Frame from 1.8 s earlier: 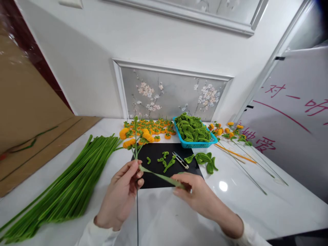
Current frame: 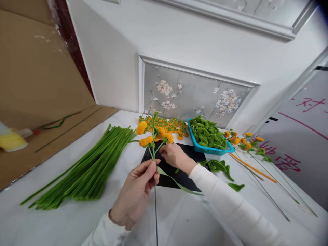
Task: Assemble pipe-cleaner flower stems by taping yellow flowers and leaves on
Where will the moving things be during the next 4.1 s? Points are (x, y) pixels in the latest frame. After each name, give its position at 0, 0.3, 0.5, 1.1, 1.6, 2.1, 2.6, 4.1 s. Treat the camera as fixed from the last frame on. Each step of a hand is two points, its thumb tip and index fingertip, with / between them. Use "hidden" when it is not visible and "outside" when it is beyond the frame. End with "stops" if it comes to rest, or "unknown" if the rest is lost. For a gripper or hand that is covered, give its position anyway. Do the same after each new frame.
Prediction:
wire stem with yellow flowers: (154, 157) (156, 159) (157, 160) (159, 162) (161, 163) (160, 163) (159, 161) (166, 161)
small green pipe-cleaner leaf: (174, 156) (178, 156) (173, 157) (163, 164) (163, 164) (163, 165) (164, 166) (166, 167)
left hand: (157, 163)/(158, 162) (159, 165)/(162, 165) (161, 165)/(163, 164) (162, 168)/(163, 161) (161, 169)/(165, 161) (163, 170)/(165, 163) (163, 168)/(165, 161) (166, 171)/(168, 168)
right hand: (164, 153)/(161, 154) (182, 153)/(179, 153) (179, 157)/(178, 158) (171, 164)/(164, 168) (170, 169)/(161, 170) (171, 169)/(162, 172) (172, 167)/(165, 158) (166, 168)/(165, 165)

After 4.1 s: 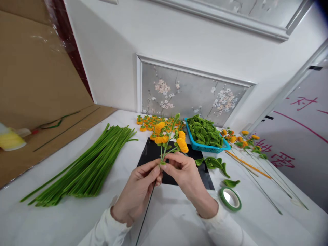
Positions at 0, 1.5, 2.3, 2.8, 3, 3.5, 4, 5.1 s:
small green pipe-cleaner leaf: (162, 164) (165, 159) (164, 159) (164, 160) (167, 159) (166, 160) (163, 163) (158, 158)
left hand: (163, 167)/(165, 165) (161, 167)/(162, 163) (163, 167)/(164, 170) (164, 167)/(163, 171) (165, 168)/(166, 169) (164, 168)/(165, 165) (163, 167)/(164, 171) (162, 163)/(161, 178)
right hand: (162, 165)/(162, 162) (161, 161)/(165, 162) (162, 165)/(161, 160) (166, 163)/(167, 164) (167, 162)/(166, 162) (166, 164)/(164, 167) (166, 166)/(168, 174) (161, 162)/(162, 166)

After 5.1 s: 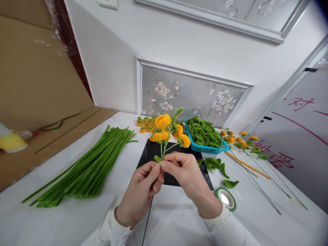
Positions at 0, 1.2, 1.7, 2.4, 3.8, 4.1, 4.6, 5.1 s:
wire stem with yellow flowers: (162, 156) (163, 153) (167, 152) (162, 152) (165, 153) (169, 151) (163, 153) (163, 152)
small green pipe-cleaner leaf: (158, 159) (160, 152) (168, 150) (167, 150) (162, 151) (166, 148) (169, 147) (167, 150)
left hand: (161, 164)/(160, 178) (160, 164)/(161, 175) (167, 167)/(166, 173) (162, 167)/(161, 172) (164, 173)/(163, 180) (167, 167)/(166, 175) (160, 166)/(161, 174) (163, 167)/(167, 175)
right hand: (161, 163)/(162, 166) (161, 161)/(159, 166) (164, 156)/(165, 161) (162, 157)/(159, 158) (166, 158)/(160, 159) (167, 155)/(165, 157) (166, 156)/(159, 157) (164, 157)/(159, 159)

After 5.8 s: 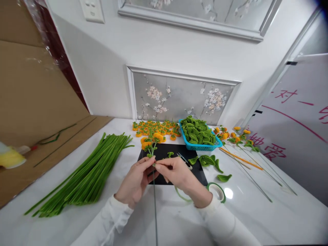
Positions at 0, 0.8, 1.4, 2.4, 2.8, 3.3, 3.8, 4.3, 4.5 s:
wire stem with yellow flowers: (153, 156) (163, 147) (167, 140) (165, 143) (168, 146) stops
roll of green floral tape: (216, 193) (230, 190) (228, 190) stops
small green pipe-cleaner leaf: (150, 156) (160, 147) (165, 140) (169, 145) (168, 147) (167, 149) (164, 148) (163, 147) (163, 145)
left hand: (156, 157)/(153, 164) (168, 150)/(163, 156) (172, 143)/(171, 148) (170, 149)/(169, 154) (168, 153)/(169, 159) (169, 152)/(170, 159) (168, 150)/(170, 157) (168, 149)/(171, 155) (167, 147)/(172, 155)
right hand: (158, 166)/(161, 177) (223, 193)/(214, 183) (170, 147)/(173, 153) (175, 142)/(172, 143) (167, 142)/(171, 149) (170, 140)/(165, 140) (171, 152)/(172, 151) (168, 153)/(165, 158) (167, 151)/(167, 157)

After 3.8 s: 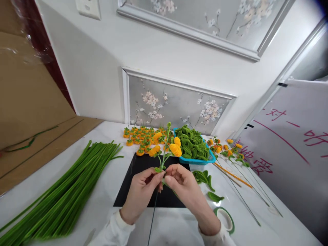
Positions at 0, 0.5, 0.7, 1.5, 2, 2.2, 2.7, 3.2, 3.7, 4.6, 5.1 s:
wire stem with yellow flowers: (161, 168) (162, 169) (162, 168) (168, 169) (167, 166) (165, 168) (164, 167) (164, 166) (170, 165) (168, 167) (167, 166)
small green pipe-cleaner leaf: (158, 170) (158, 170) (158, 168) (168, 162) (166, 163) (168, 165) (163, 160) (161, 161) (168, 159) (173, 160) (172, 163)
left hand: (163, 173)/(164, 181) (163, 173)/(166, 179) (162, 171)/(167, 180) (167, 178)/(163, 185) (162, 177)/(159, 187) (161, 176)/(159, 187) (162, 174)/(160, 185) (163, 177)/(160, 191) (170, 179)/(165, 186) (166, 176)/(164, 188) (167, 174)/(164, 170)
right hand: (166, 178)/(167, 174) (162, 179)/(159, 184) (161, 177)/(161, 182) (169, 172)/(162, 172) (167, 169)/(166, 180) (167, 168)/(169, 181) (165, 169)/(165, 178) (163, 171)/(158, 174) (169, 168)/(166, 172) (167, 171)/(163, 176) (165, 171)/(163, 178)

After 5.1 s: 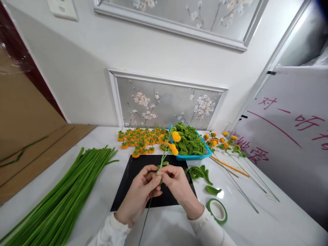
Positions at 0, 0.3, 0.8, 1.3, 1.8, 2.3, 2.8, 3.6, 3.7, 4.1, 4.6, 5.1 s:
wire stem with yellow flowers: (160, 167) (154, 168) (151, 167) (147, 165) (150, 166) (146, 165) (144, 166) (141, 167) (141, 168) (140, 169) (142, 170) (145, 171)
small green pipe-cleaner leaf: (165, 163) (154, 160) (156, 162) (144, 159) (147, 161) (144, 160) (141, 162) (136, 164) (136, 165) (135, 166) (138, 166) (145, 165)
left hand: (161, 175)/(158, 171) (155, 172)/(154, 171) (154, 169)/(154, 175) (150, 167)/(152, 169) (152, 169)/(152, 171) (147, 170)/(149, 167) (148, 170)/(149, 169) (145, 172)/(147, 172) (145, 173)/(147, 173) (145, 173)/(147, 173) (147, 176)/(148, 176) (148, 177)/(149, 177)
right hand: (158, 172)/(157, 179) (155, 174)/(150, 178) (154, 176)/(148, 179) (160, 188)/(159, 200) (162, 201)/(159, 215) (178, 231)/outside (189, 228)/outside (162, 141)/(158, 141) (160, 142)/(160, 144) (165, 143)/(165, 145) (161, 168)/(162, 172) (153, 168)/(154, 170)

